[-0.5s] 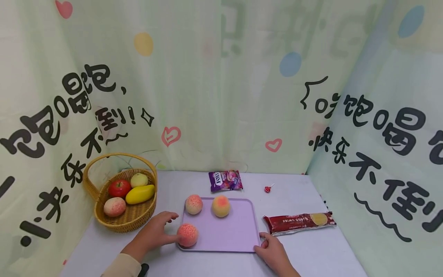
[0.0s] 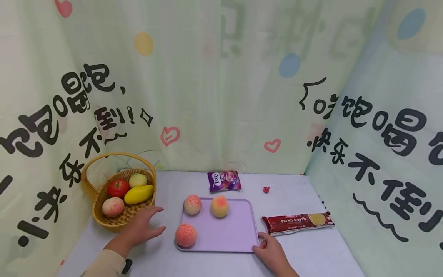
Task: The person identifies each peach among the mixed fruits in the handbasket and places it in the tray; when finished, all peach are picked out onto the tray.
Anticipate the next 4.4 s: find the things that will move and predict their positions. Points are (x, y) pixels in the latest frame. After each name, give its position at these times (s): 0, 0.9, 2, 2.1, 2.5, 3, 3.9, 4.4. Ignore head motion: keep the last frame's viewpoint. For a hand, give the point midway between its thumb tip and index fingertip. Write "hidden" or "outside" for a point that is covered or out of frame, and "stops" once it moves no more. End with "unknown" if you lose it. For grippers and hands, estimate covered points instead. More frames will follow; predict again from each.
pink peach: (113, 207) (113, 207) (115, 205) (116, 205) (117, 206) (118, 207) (118, 203) (127, 201)
left hand: (173, 216) (150, 201) (133, 202) (132, 203) (130, 206) (130, 204) (132, 202) (142, 197)

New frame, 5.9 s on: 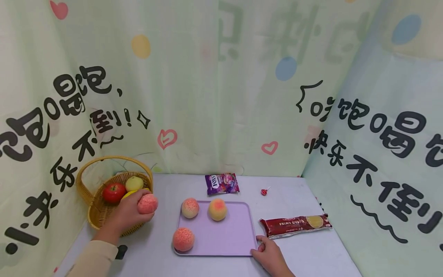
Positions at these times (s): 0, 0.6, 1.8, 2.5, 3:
pink peach: (147, 204) (167, 209) (200, 224) (211, 232) (214, 237)
left hand: (160, 202) (180, 208) (210, 222) (221, 232) (224, 237)

